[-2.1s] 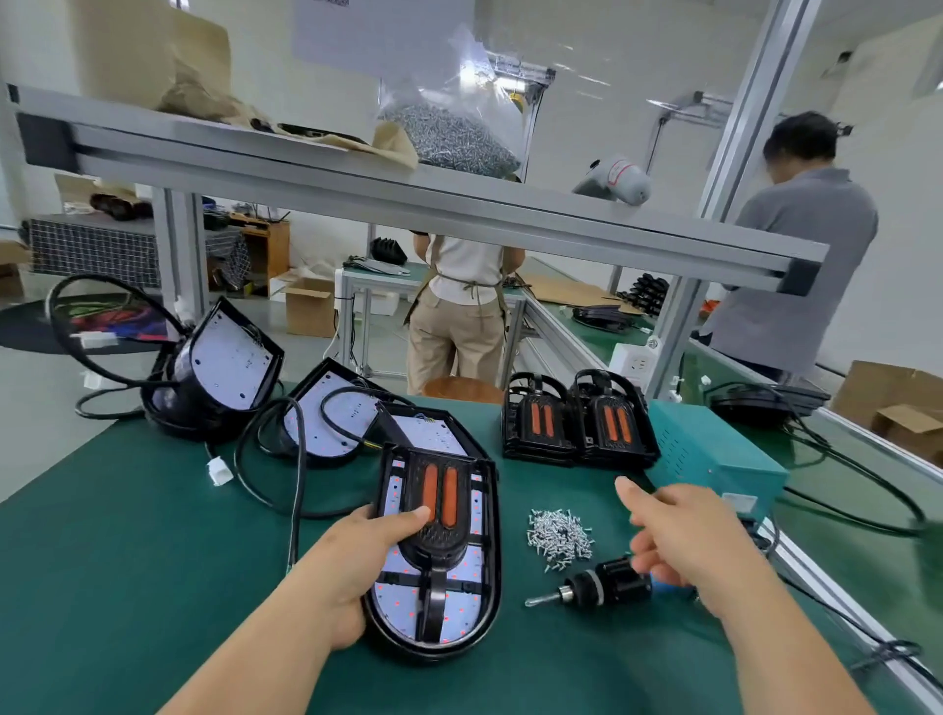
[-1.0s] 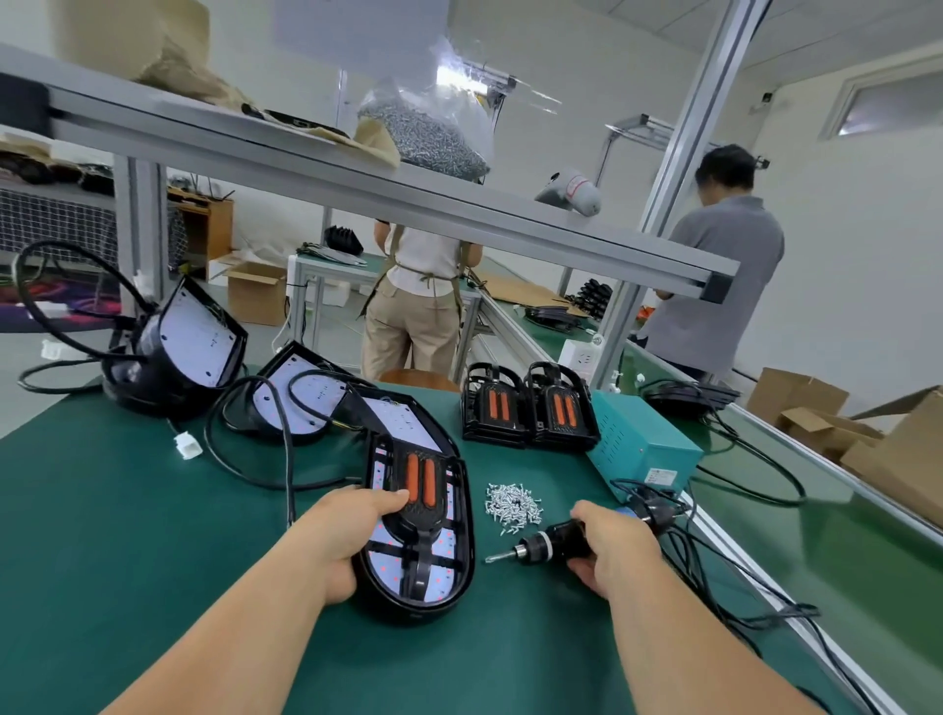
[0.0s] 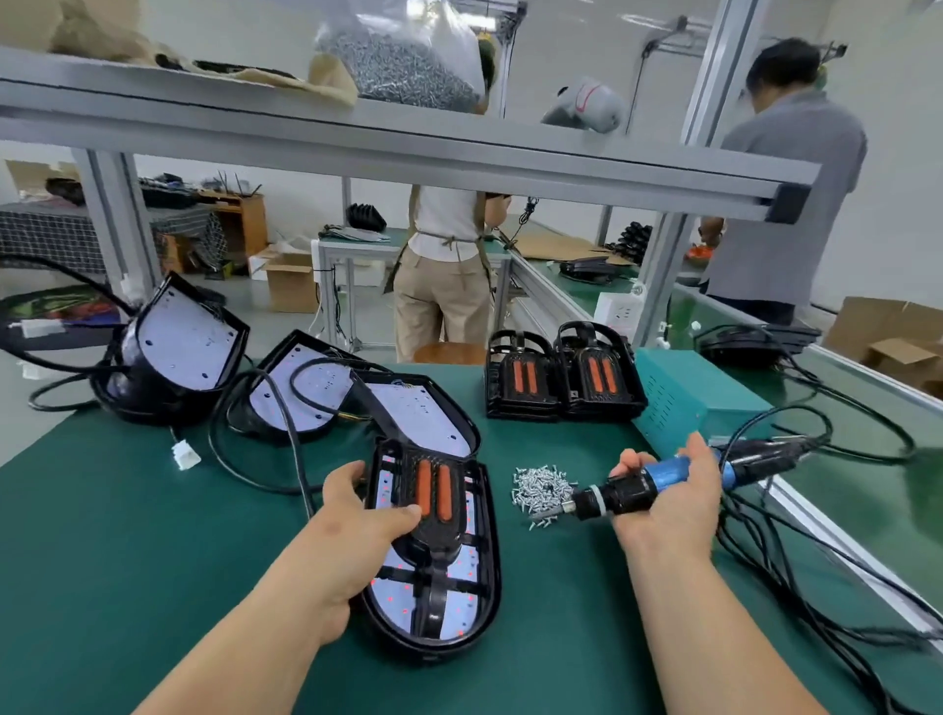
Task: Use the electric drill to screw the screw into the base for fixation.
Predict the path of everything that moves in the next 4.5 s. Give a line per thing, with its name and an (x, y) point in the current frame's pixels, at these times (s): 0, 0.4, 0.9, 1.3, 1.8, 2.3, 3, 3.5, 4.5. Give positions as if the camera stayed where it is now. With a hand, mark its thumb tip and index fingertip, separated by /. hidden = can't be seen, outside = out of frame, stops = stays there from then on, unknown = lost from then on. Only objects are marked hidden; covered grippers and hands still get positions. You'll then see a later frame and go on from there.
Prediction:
blue and black electric screwdriver: (670, 478) (694, 468) (684, 468) (670, 466) (704, 475) (749, 478) (741, 478) (750, 476) (757, 408)
small silver screw: hidden hidden hidden hidden hidden hidden (537, 472) (542, 471) (509, 449)
left hand: (415, 506)/(369, 461) (413, 511)/(386, 473) (415, 491)/(373, 452) (510, 514)/(488, 511) (548, 478)/(517, 471) (558, 485)/(532, 449) (525, 460)/(534, 493) (525, 453)/(543, 479) (511, 449)/(514, 456)
right hand: (682, 428)/(667, 451) (682, 421)/(671, 445) (683, 418)/(668, 443) (681, 416)/(660, 440) (697, 428)/(673, 452) (723, 432)/(693, 453) (717, 431)/(690, 452) (726, 429)/(699, 449) (723, 363)/(690, 358)

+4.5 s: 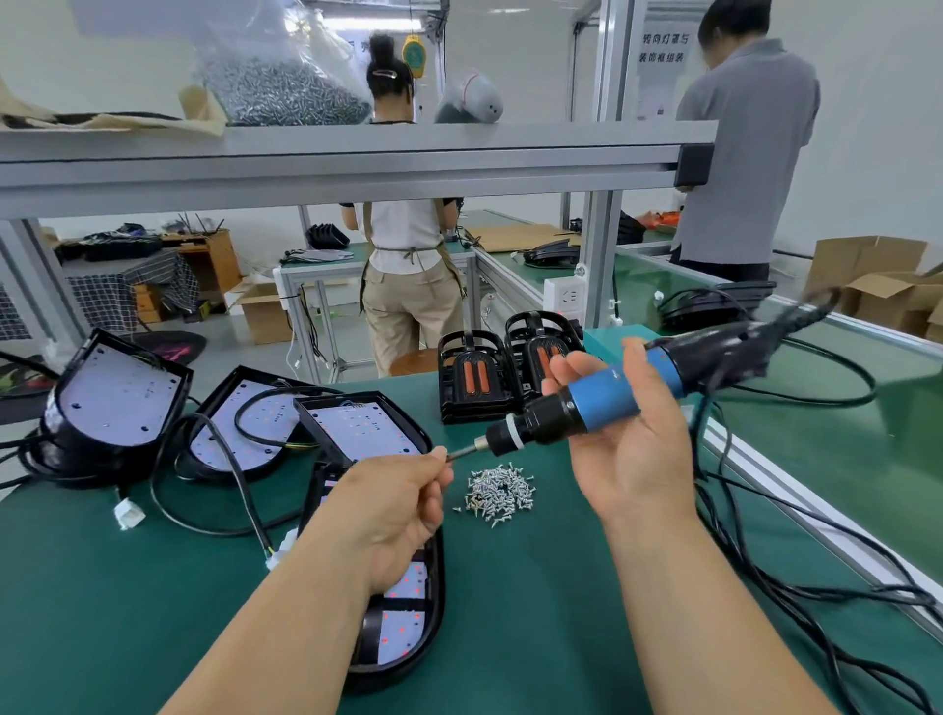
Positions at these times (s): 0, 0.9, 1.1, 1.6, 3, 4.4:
blue and black electric screwdriver: (613, 394) (503, 368) (500, 371) (470, 372) (462, 384) (642, 456)
small silver screw: (445, 458) (415, 491) (415, 491) (407, 494) hidden hidden
left hand: (448, 458)/(449, 465) (372, 512)/(294, 459) (376, 522)/(344, 486) (377, 523)/(356, 493) (378, 517)/(345, 487) (476, 509)/(485, 510)
right hand: (625, 343)/(606, 341) (467, 337)/(488, 340) (465, 335)/(489, 341) (427, 342)/(449, 346) (425, 354)/(443, 371) (634, 405)/(631, 426)

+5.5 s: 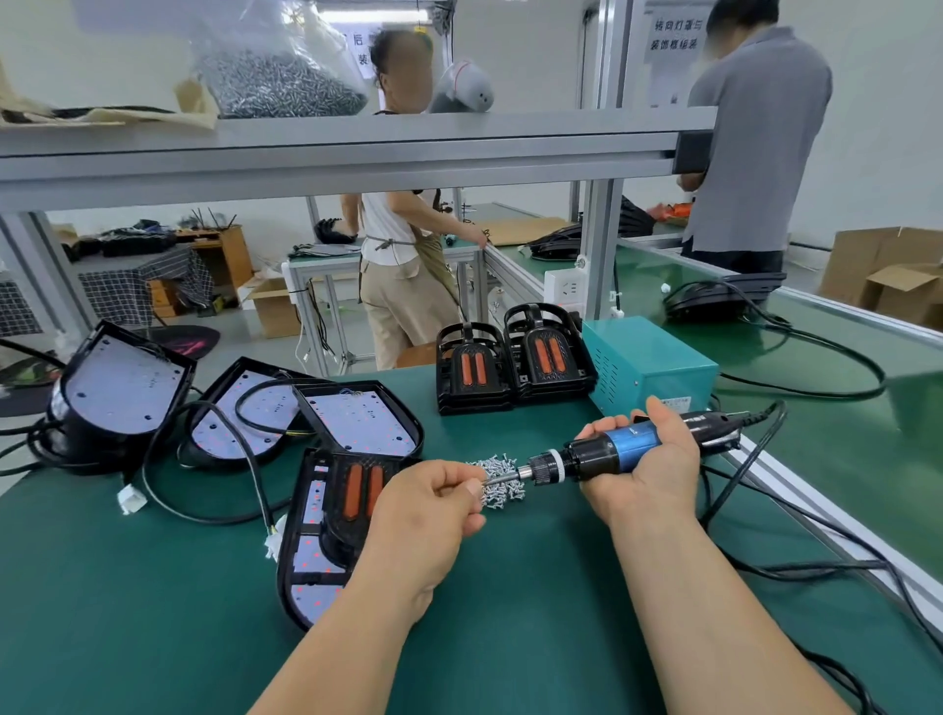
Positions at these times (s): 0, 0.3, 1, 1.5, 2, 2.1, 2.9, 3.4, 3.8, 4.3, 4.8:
blue and black electric screwdriver: (637, 445) (632, 443) (632, 443) (627, 441) (627, 441) (628, 440) (628, 438) (605, 437) (585, 432) (574, 435) (573, 435)
small silver screw: (483, 482) (480, 487) (478, 486) (471, 490) (472, 487) (471, 487) (464, 481) (446, 496) (406, 505) (397, 515) (399, 518)
left hand: (468, 479)/(481, 477) (467, 482)/(480, 478) (470, 486)/(473, 464) (455, 480)/(460, 462) (458, 478)/(463, 463) (458, 478)/(461, 462) (442, 456)/(456, 444) (292, 480)/(291, 470) (396, 500)/(399, 487) (400, 516)/(392, 528) (397, 522)/(388, 539)
right hand: (633, 395)/(630, 415) (629, 393)/(626, 414) (628, 391)/(625, 413) (626, 390)/(621, 411) (630, 388)/(624, 408) (629, 388)/(623, 409) (632, 385)/(625, 407) (607, 383)/(601, 402) (588, 378)/(579, 391) (578, 382)/(570, 395) (577, 381)/(567, 395)

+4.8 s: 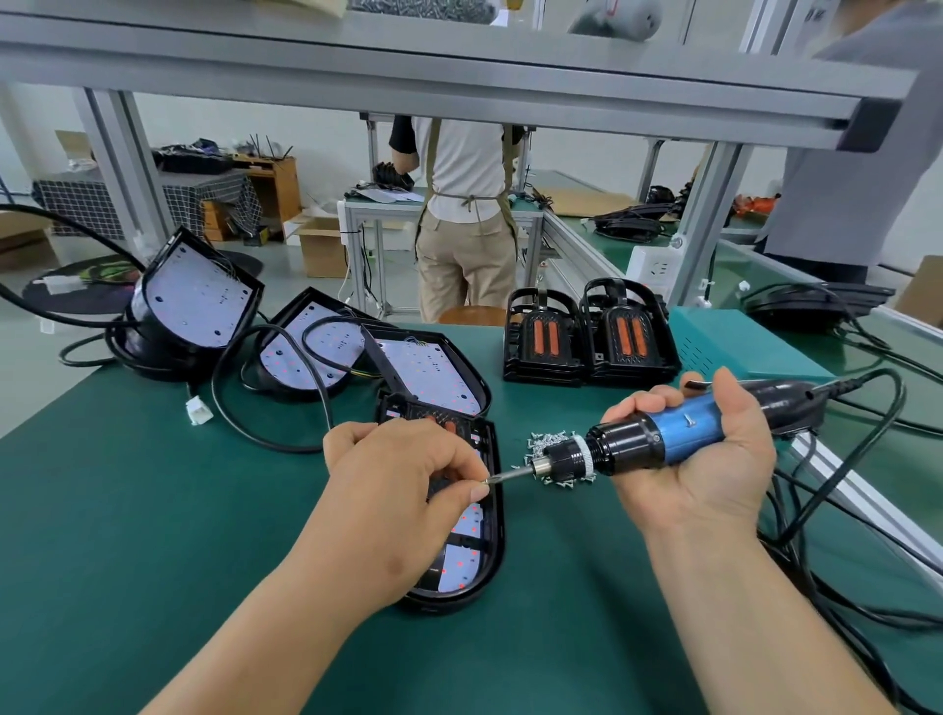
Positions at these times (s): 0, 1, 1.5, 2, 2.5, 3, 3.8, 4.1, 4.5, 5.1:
black lamp assembly with orange strips and cable: (435, 498) (437, 489) (462, 479) (471, 473) (482, 472) (483, 472) (479, 473) (475, 472) (474, 471) (450, 469)
blue and black electric screwdriver: (688, 427) (673, 431) (634, 431) (645, 426) (657, 426) (660, 428) (642, 425) (633, 427) (643, 428) (656, 450)
small silver screw: (486, 481) (465, 490) (444, 507) (438, 511) (444, 516) hidden hidden hidden hidden hidden
left hand: (481, 484)/(478, 501) (409, 440)/(438, 423) (422, 426)/(417, 385) (423, 423)/(408, 376) (423, 421)/(414, 366) (425, 423)/(419, 366) (425, 418)/(417, 370) (422, 424)/(419, 371) (426, 422)/(420, 375) (399, 422)/(411, 376)
right hand: (707, 369)/(686, 382) (686, 372)/(670, 381) (643, 364)/(643, 379) (655, 363)/(651, 368) (651, 361)/(663, 360) (650, 366)/(660, 361) (626, 364)/(653, 383) (624, 363)/(629, 382) (660, 354)/(634, 382) (631, 438)/(638, 434)

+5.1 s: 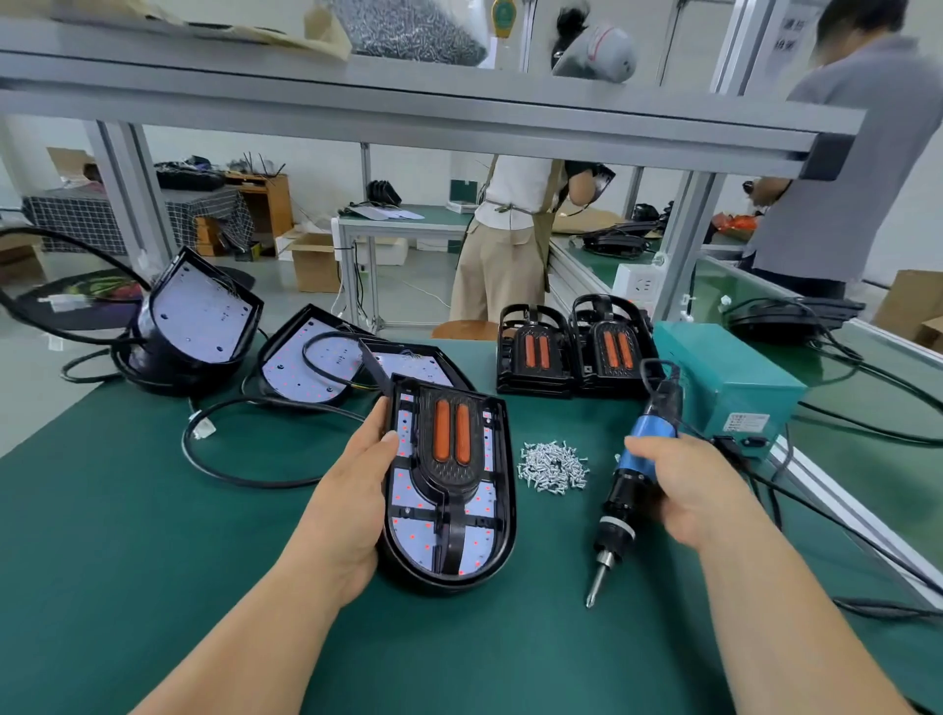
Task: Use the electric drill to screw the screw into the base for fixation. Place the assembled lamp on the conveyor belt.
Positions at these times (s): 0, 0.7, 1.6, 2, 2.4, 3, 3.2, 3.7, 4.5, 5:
black lamp assembly with orange strips and cable: (448, 478) (448, 475) (422, 476) (451, 434) (405, 405) (342, 373) (302, 370) (289, 376) (280, 371) (494, 513)
blue and black electric screwdriver: (642, 457) (635, 463) (621, 457) stops
left hand: (399, 433)/(410, 389) (433, 465)/(437, 429) (305, 368)/(394, 365) (417, 419)/(439, 417) (381, 411)/(391, 381) (314, 386)/(357, 362) (281, 377)/(328, 351) (257, 378)/(305, 356) (248, 387)/(285, 376) (438, 494)/(490, 472)
right hand: (619, 446)/(626, 443) (647, 430)/(678, 481) (482, 453)/(448, 426) (501, 430)/(470, 405) (510, 425)/(509, 386) (405, 485)/(410, 514) (438, 459)/(431, 488) (619, 402)/(593, 410) (671, 401)/(656, 386) (562, 314)/(539, 311)

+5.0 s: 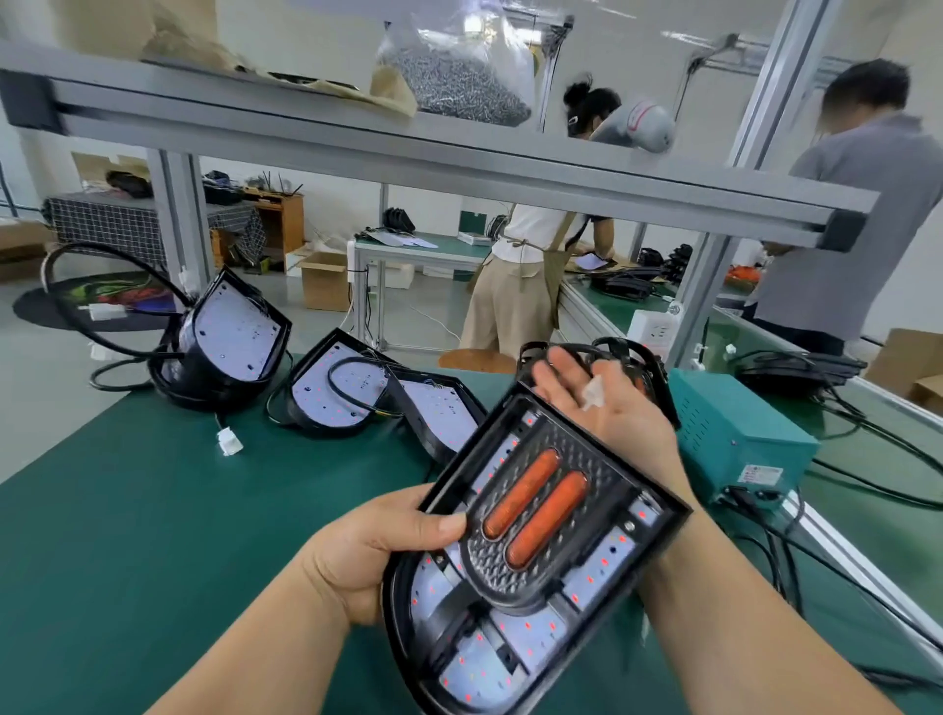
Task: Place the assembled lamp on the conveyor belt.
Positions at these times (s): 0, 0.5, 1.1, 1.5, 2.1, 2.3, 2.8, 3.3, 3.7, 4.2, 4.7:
black lamp assembly with orange strips and cable: (528, 553) (498, 526) (455, 443) (446, 470) (431, 498) (448, 487) (452, 476) (491, 460) (483, 456) (573, 451) outside
left hand: (487, 533)/(528, 512) (466, 517)/(497, 502) (425, 448)/(438, 413) (413, 443)/(446, 435) (393, 425)/(426, 421) (394, 418)/(429, 416) (410, 446)/(430, 410) (438, 458)/(468, 417) (423, 453)/(439, 415) (508, 437)/(543, 402) (886, 532)/(926, 510)
right hand: (594, 361)/(572, 356) (584, 316)/(546, 334) (491, 444)/(455, 446) (477, 450)/(452, 469) (471, 477)/(450, 466) (487, 467)/(465, 454) (493, 457)/(467, 448) (548, 444)/(511, 442) (537, 447)/(502, 438) (636, 441)/(593, 431) outside

